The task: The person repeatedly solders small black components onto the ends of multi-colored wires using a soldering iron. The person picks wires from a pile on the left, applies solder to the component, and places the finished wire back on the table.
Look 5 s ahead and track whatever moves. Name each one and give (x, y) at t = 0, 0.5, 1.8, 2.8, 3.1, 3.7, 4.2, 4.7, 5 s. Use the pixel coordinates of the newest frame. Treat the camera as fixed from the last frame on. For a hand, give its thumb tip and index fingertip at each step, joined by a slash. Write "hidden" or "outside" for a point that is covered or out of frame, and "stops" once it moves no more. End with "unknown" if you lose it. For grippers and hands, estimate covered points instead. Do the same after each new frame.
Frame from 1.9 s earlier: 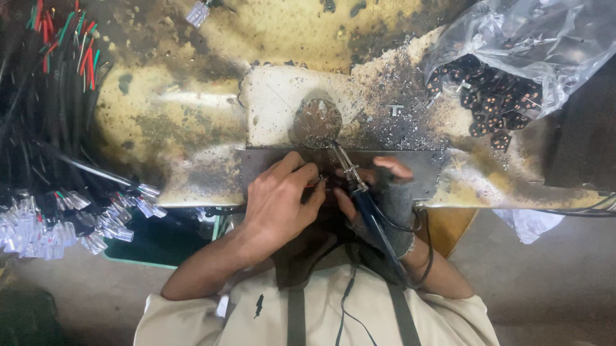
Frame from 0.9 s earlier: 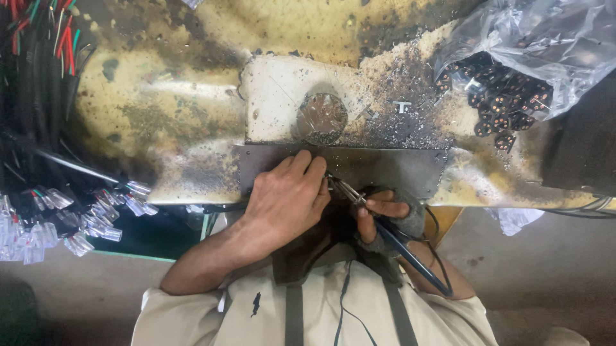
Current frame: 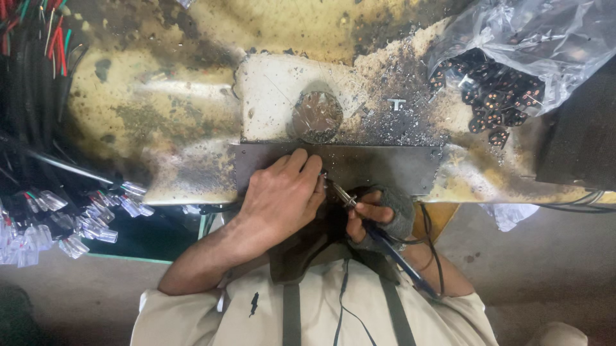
blue-handled soldering iron: (378, 235) (386, 225) (467, 118) (366, 205) (413, 160) (368, 188) (371, 184) (367, 190) (410, 186)
black cable with colored wires and clear plug: (317, 184) (317, 183) (316, 184) (317, 180) (318, 180) (313, 178) outside stops
black cable with colored wires and clear plug: hidden hidden hidden hidden hidden hidden hidden (61, 141) (339, 179)
small black component with copper contacts: (324, 176) (324, 175) (325, 172) (324, 169) (325, 166) (324, 165) outside stops
small black component with copper contacts: hidden hidden hidden hidden (383, 159) (356, 162) (337, 163) (333, 165) (332, 168)
left hand: (318, 185)/(309, 176) (317, 183)/(311, 171) (320, 179)/(312, 171) (318, 178)/(311, 169) (321, 174)/(312, 168) (319, 173)/(309, 169) (234, 94)/(243, 21) (82, 144)/(32, 114) (288, 199)/(301, 178)
right hand: (363, 212)/(370, 211) (362, 195)/(370, 195) (441, 97)/(467, 91) (362, 192)/(361, 175) (374, 156)/(407, 129) (331, 168)/(363, 162) (335, 163)/(355, 160) (331, 167)/(362, 164) (378, 161)/(395, 153)

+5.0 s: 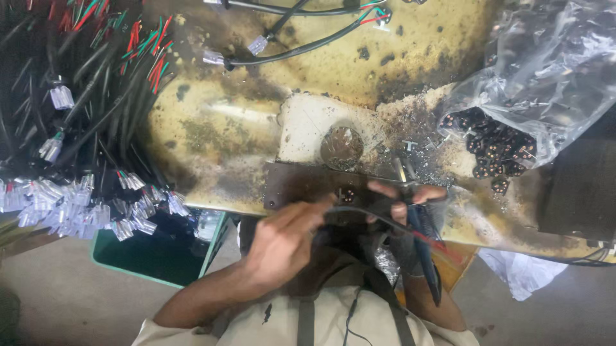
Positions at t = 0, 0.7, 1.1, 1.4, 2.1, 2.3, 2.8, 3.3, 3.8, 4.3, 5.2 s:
blue-handled soldering iron: (417, 226) (408, 234) (395, 232) (394, 226) (386, 234) (387, 236) (364, 239) (381, 264) (385, 269) (394, 273) (375, 256)
black cable with colored wires and clear plug: (351, 210) (345, 224) (336, 214) (339, 219) (319, 206) (312, 182) (308, 212) (317, 212) (322, 212) stops
left hand: (302, 223)/(316, 205) (350, 233)/(338, 230) (341, 217)/(338, 209) (333, 225)/(340, 212) (326, 200)/(327, 190) (322, 174)/(318, 169) (330, 206)/(325, 201) (332, 207)/(327, 201) stops
right hand: (388, 199)/(404, 194) (360, 224)/(364, 216) (359, 213)/(370, 205) (355, 218)/(386, 196) (351, 210)/(359, 207) (358, 211)/(383, 210) (338, 219)/(360, 211) (362, 230)/(373, 232) (371, 233)/(372, 240) (376, 236)/(382, 233) (360, 239)/(355, 231)

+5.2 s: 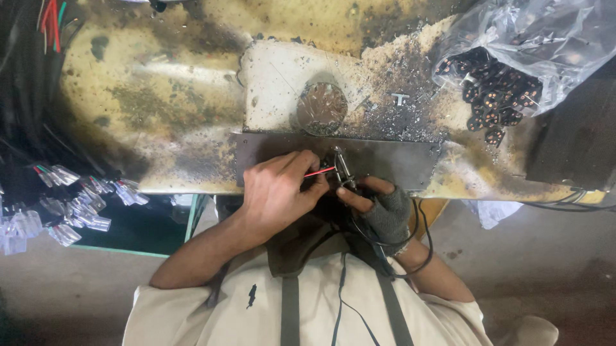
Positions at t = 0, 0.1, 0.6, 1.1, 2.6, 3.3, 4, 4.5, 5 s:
blue-handled soldering iron: (364, 216) (364, 218) (369, 194) (361, 202) (360, 202) (352, 198) (362, 229) (370, 226) (378, 226)
black cable with colored wires and clear plug: (307, 178) (307, 178) (307, 174) (303, 178) (288, 166) (292, 182) (305, 175) stops
small black component with copper contacts: (326, 166) (326, 166) (325, 166) (322, 170) stops
left hand: (321, 174)/(311, 170) (322, 174)/(312, 170) (321, 177)/(309, 167) (316, 176)/(315, 165) (309, 156)/(298, 158) (310, 180)/(304, 176) (307, 177)/(309, 168) (312, 177)/(304, 170) (313, 179)/(303, 171)
right hand: (347, 200)/(342, 194) (344, 201)/(339, 193) (336, 181)/(365, 170) (329, 172)/(338, 169) (318, 189)/(353, 174) (319, 186)/(342, 175) (347, 206)/(357, 206) (355, 204)/(364, 207) (357, 201)/(364, 201)

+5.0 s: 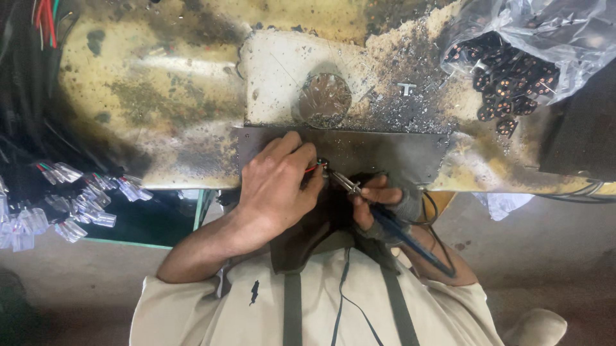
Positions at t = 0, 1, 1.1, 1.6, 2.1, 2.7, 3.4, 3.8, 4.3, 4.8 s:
blue-handled soldering iron: (385, 219) (389, 215) (385, 214) (383, 218) (376, 222) (445, 181) (411, 179) (399, 190) (368, 188) (367, 182)
black cable with colored wires and clear plug: (308, 172) (310, 166) (309, 166) (308, 169) (307, 173) (307, 172) (309, 167) (311, 165) (308, 167) (248, 176)
left hand: (317, 172)/(307, 165) (315, 165)/(306, 161) (315, 167)/(306, 161) (313, 169)/(305, 164) (313, 172)/(305, 165) (315, 172)/(306, 167) (319, 166)/(309, 161) (318, 165)/(310, 160) (312, 168)/(305, 160) (266, 172)/(266, 154)
right hand: (363, 194)/(370, 194) (354, 194)/(362, 193) (359, 191)/(367, 191) (368, 189)/(375, 191) (347, 211)/(355, 192) (423, 140)/(465, 141) (400, 163)/(404, 141) (398, 158)/(398, 146) (335, 165)/(365, 158) (331, 155)/(366, 152)

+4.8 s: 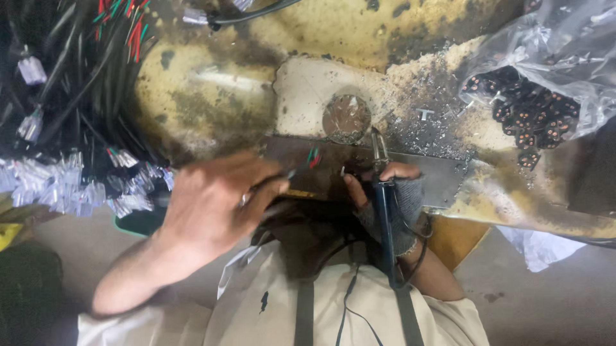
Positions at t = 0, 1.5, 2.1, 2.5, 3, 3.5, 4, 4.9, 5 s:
blue-handled soldering iron: (384, 204) (414, 199) (408, 205) (400, 209) (381, 214) (389, 245) (390, 251) (399, 255) (409, 248)
black cable with colored wires and clear plug: hidden (352, 188) (334, 193) (321, 161) (321, 184) (327, 190) (331, 189) stops
left hand: (286, 180)/(288, 164) (344, 194)/(344, 184) (344, 189)/(343, 180) (331, 161)/(327, 155) (338, 180)/(332, 175) (341, 191)/(336, 180) stops
right hand: (351, 175)/(385, 175) (371, 186)/(409, 169) (364, 184)/(367, 182) (362, 185)/(390, 180) (355, 196)/(386, 180) (368, 218)/(378, 219) (382, 216)/(386, 224) (393, 211)/(402, 218) (384, 223)/(395, 233)

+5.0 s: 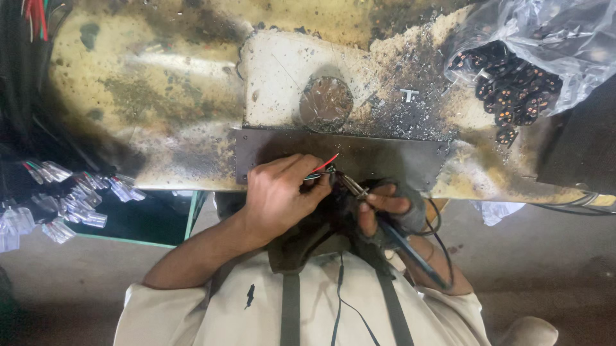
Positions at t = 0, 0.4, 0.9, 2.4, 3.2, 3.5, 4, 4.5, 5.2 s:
blue-handled soldering iron: (388, 226) (394, 222) (367, 193) (366, 195) (353, 200) (352, 200) (354, 201) (373, 231) (383, 213)
black cable with colored wires and clear plug: (313, 175) (311, 176) (312, 171) (296, 162) (299, 178) (295, 170) (301, 173) (307, 175) (311, 173)
left hand: (325, 176)/(318, 169) (324, 176)/(316, 171) (318, 181)/(314, 165) (307, 153)/(300, 155) (311, 176)/(306, 172) (312, 173)/(307, 159) (310, 172)/(309, 160) (318, 174)/(314, 161) (321, 173)/(315, 162)
right hand: (363, 203)/(374, 212) (374, 192)/(383, 193) (332, 176)/(362, 174) (317, 179)/(330, 166) (324, 184)/(341, 180) (323, 180)/(340, 175) (326, 182)/(345, 178) (352, 202)/(364, 198) (354, 199)/(371, 186)

